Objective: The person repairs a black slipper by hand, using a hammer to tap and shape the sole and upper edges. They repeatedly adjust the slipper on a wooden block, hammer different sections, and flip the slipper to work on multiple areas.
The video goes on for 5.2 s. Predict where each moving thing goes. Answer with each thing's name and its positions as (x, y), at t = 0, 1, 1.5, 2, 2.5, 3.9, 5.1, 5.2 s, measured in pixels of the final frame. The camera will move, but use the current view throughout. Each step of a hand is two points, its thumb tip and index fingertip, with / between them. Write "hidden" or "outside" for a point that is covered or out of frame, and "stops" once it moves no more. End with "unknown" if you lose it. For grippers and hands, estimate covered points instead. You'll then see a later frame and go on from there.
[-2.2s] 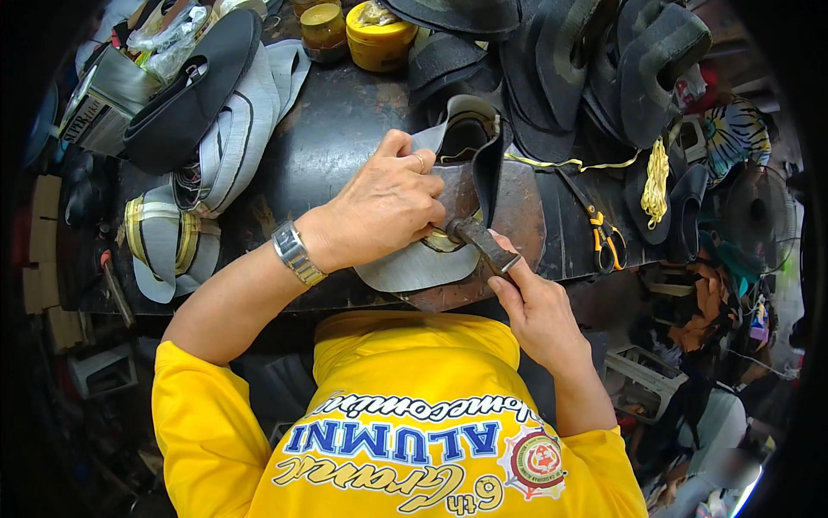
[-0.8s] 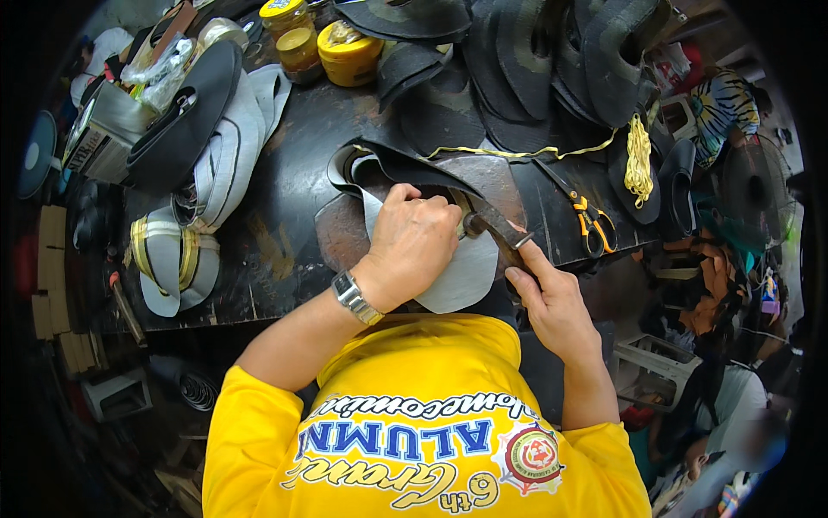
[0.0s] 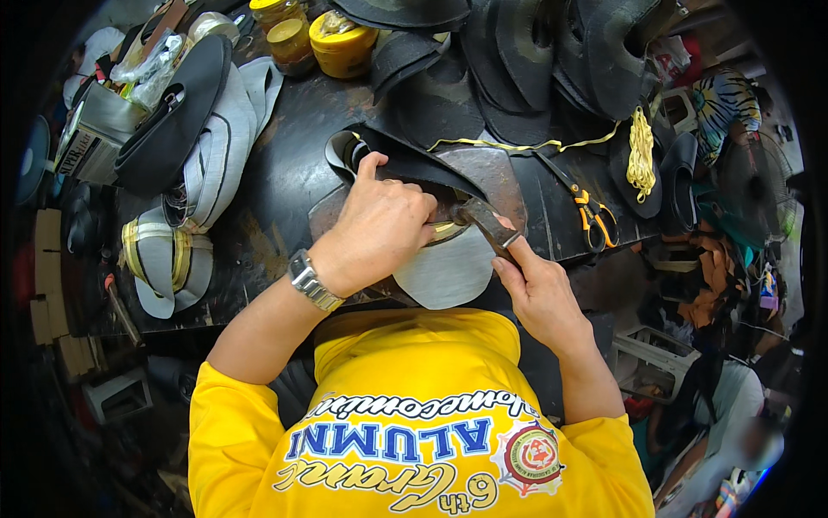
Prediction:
black slipper upper with grey lining: (420, 210) (421, 211) (418, 212) (413, 216) (408, 221) (393, 222) (403, 229) (398, 236)
hammer with wooden handle: (498, 240) (518, 241) (501, 245) (502, 262) (502, 254) (497, 266) (533, 213) (515, 213)
left hand: (426, 231)/(421, 222) (433, 234)/(435, 228) (420, 241)/(420, 237) (420, 244)/(419, 239) (410, 248)/(412, 246) (395, 251)/(395, 246) (410, 254)/(407, 247) (402, 261)/(399, 252)
right hand: (497, 264)/(497, 215) (502, 273)/(501, 218) (499, 274)/(500, 227) (488, 290)/(484, 241) (491, 285)/(493, 235) (474, 296)/(468, 245) (534, 236)/(542, 202) (525, 231)/(528, 204)

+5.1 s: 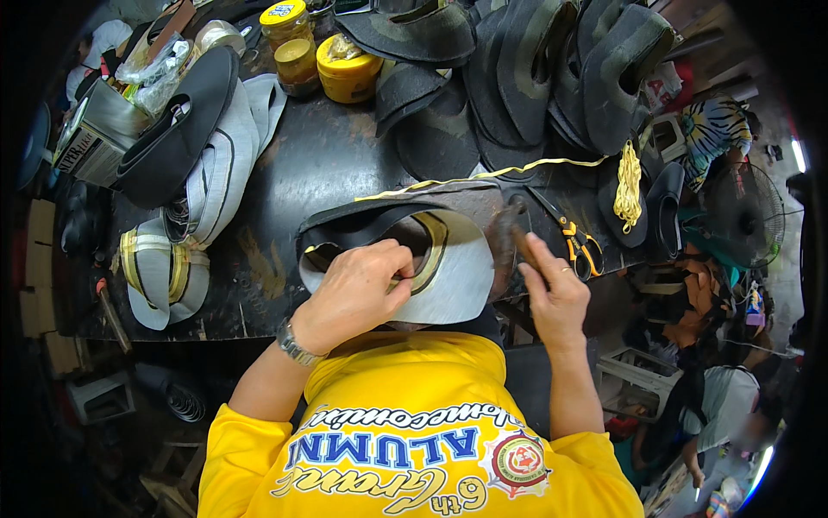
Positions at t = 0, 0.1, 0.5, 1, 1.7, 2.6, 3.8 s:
black slipper upper with grey lining: (399, 256) (393, 263) (391, 265) (409, 237) (404, 243) (401, 236) (402, 245)
hammer with wooden handle: (523, 243) (505, 243) (515, 245) (527, 248) (527, 248) (558, 227) (471, 269)
left hand: (404, 281)/(402, 274) (396, 288)/(394, 279) (394, 294)/(389, 285) (425, 262)/(417, 252) (413, 268)/(406, 256) (420, 258)/(414, 250) (412, 270)/(412, 260)
right hand: (522, 266)/(532, 234) (514, 261)/(518, 235) (447, 181)/(447, 175) (641, 178)/(670, 158) (557, 177)/(551, 167) (549, 238)/(550, 209) (469, 289)/(469, 252)

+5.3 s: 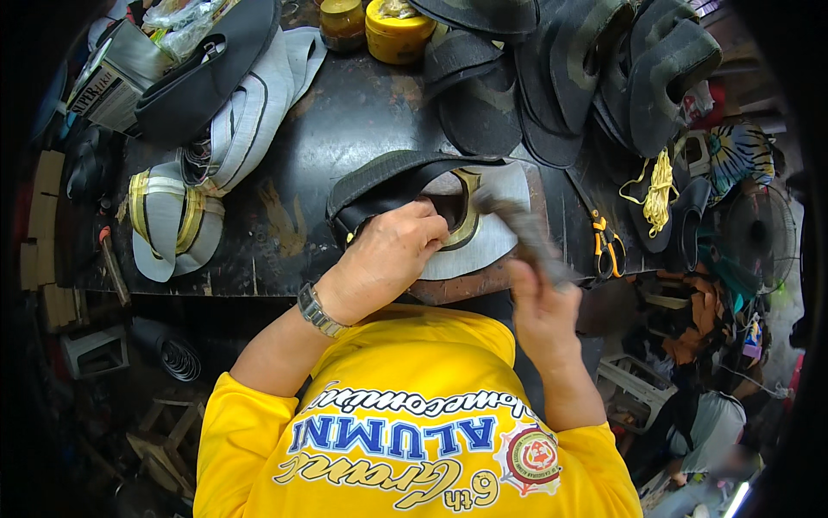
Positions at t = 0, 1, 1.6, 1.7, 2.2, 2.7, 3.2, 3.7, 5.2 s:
black slipper upper with grey lining: (424, 210) (426, 209) (424, 211) (424, 211) (423, 211) (421, 210) (420, 209) (427, 212) (474, 178)
hammer with wooden handle: (528, 241) (494, 251) (498, 246) (523, 242) (477, 257) (474, 248) (496, 242) (497, 252) (612, 229)
left hand: (436, 240)/(439, 235) (436, 245)/(435, 237) (420, 247)/(423, 235) (420, 245)/(424, 234) (417, 244)/(422, 216) (417, 246)/(417, 196) (417, 252)/(413, 194) (417, 254)/(426, 191) (480, 235)/(490, 231)
right hand: (500, 263)/(509, 216) (490, 275)/(487, 228) (494, 272)/(494, 233) (499, 264)/(500, 225) (475, 274)/(471, 231) (468, 272)/(468, 228) (469, 265)/(471, 224) (489, 273)/(492, 246) (536, 184)/(537, 180)

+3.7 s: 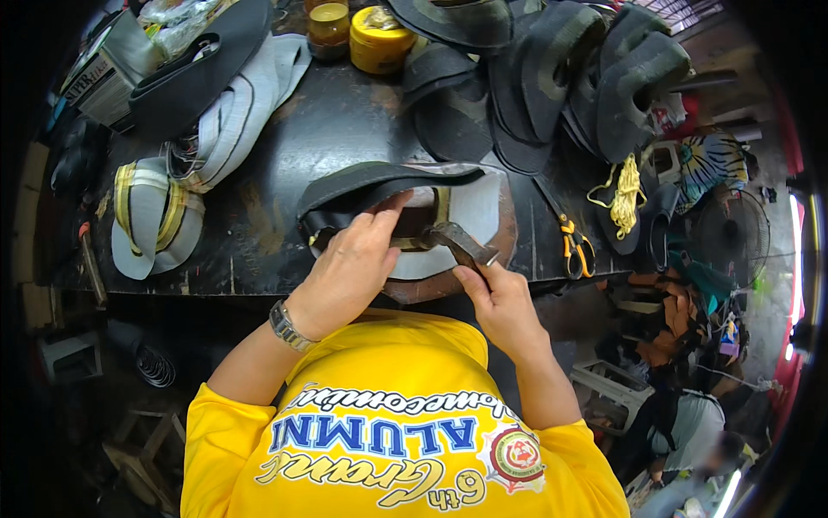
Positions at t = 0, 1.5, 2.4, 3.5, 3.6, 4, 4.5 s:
black slipper upper with grey lining: (401, 215) (447, 178) (384, 161) (470, 202) (470, 196) (455, 179) (446, 153)
hammer with wooden handle: (468, 254) (568, 226) stops
left hand: (391, 256)/(400, 194) (452, 232)/(461, 230) (308, 188)/(345, 167) (427, 278)/(490, 213) (410, 263)/(440, 230) (406, 233)/(406, 225) (435, 220)/(414, 191)
right hand: (461, 274)/(463, 248) (505, 183)/(505, 180) (447, 205)/(457, 175) (499, 274)/(485, 247) (502, 258)/(493, 235) (467, 246)/(471, 238) (460, 214)/(461, 193)

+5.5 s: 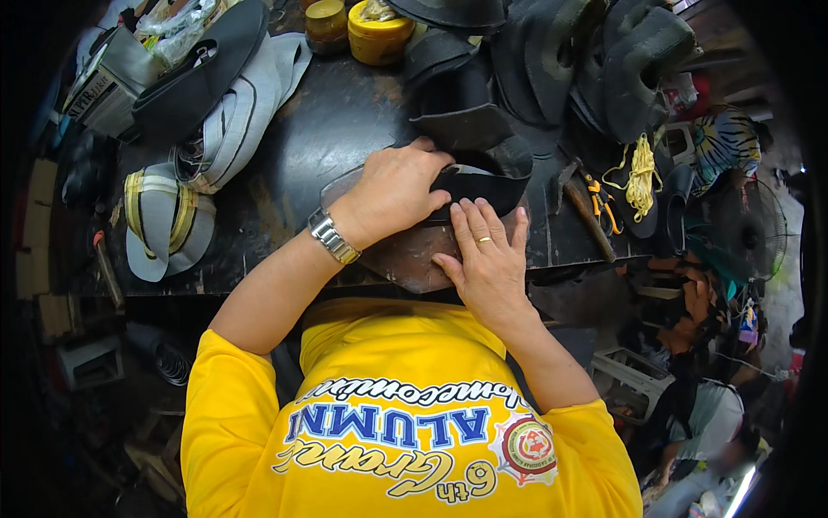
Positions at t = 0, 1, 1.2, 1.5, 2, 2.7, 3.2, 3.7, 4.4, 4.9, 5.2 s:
black slipper upper with grey lining: (472, 162) (458, 139) (455, 143) (453, 134) (448, 141) (452, 147) (454, 145) (452, 138) (415, 150) (400, 154) (376, 170)
hammer with wooden handle: (582, 210) (492, 237) (550, 233) (483, 204) (488, 226) (519, 251) (564, 238) stops
left hand: (444, 195)/(443, 164) (444, 179)/(442, 166) (443, 176)/(442, 165) (429, 171)/(426, 162) (431, 178)/(426, 170) (432, 182)/(431, 175) (448, 190)/(433, 173) (413, 218)/(415, 201) (403, 199)/(392, 184) (380, 219)/(370, 195) (374, 213)/(358, 199)
right hand: (438, 257)/(455, 208) (499, 263)/(494, 227) (524, 263)/(529, 227) (485, 237)/(481, 195) (490, 259)/(490, 217) (511, 281)/(517, 246) (476, 257)/(465, 230) (451, 242)/(441, 209) (436, 247)/(436, 206) (414, 252)/(410, 211) (418, 251)/(414, 211)

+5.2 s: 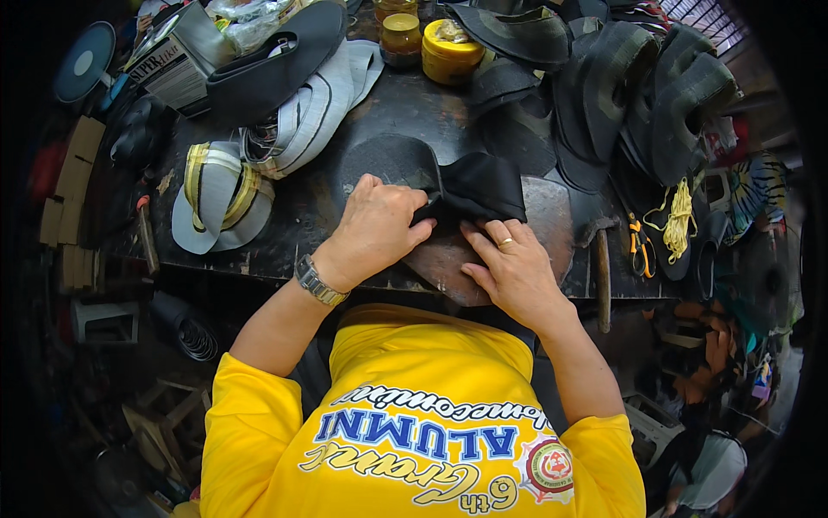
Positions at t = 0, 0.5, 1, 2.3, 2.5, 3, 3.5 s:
black slipper upper with grey lining: (437, 184) (436, 190) (412, 195) stops
left hand: (431, 224)/(417, 209) (427, 227)/(423, 205) (401, 230)/(396, 220) (415, 223)/(415, 203) (415, 223)/(418, 200) (397, 232)/(409, 202) (395, 242)/(404, 219)
right hand: (467, 267)/(467, 228) (431, 289)/(440, 236) (437, 280)/(437, 231) (437, 281)/(436, 235) (434, 280)/(433, 234) (424, 286)/(427, 233) (411, 293)/(402, 244)

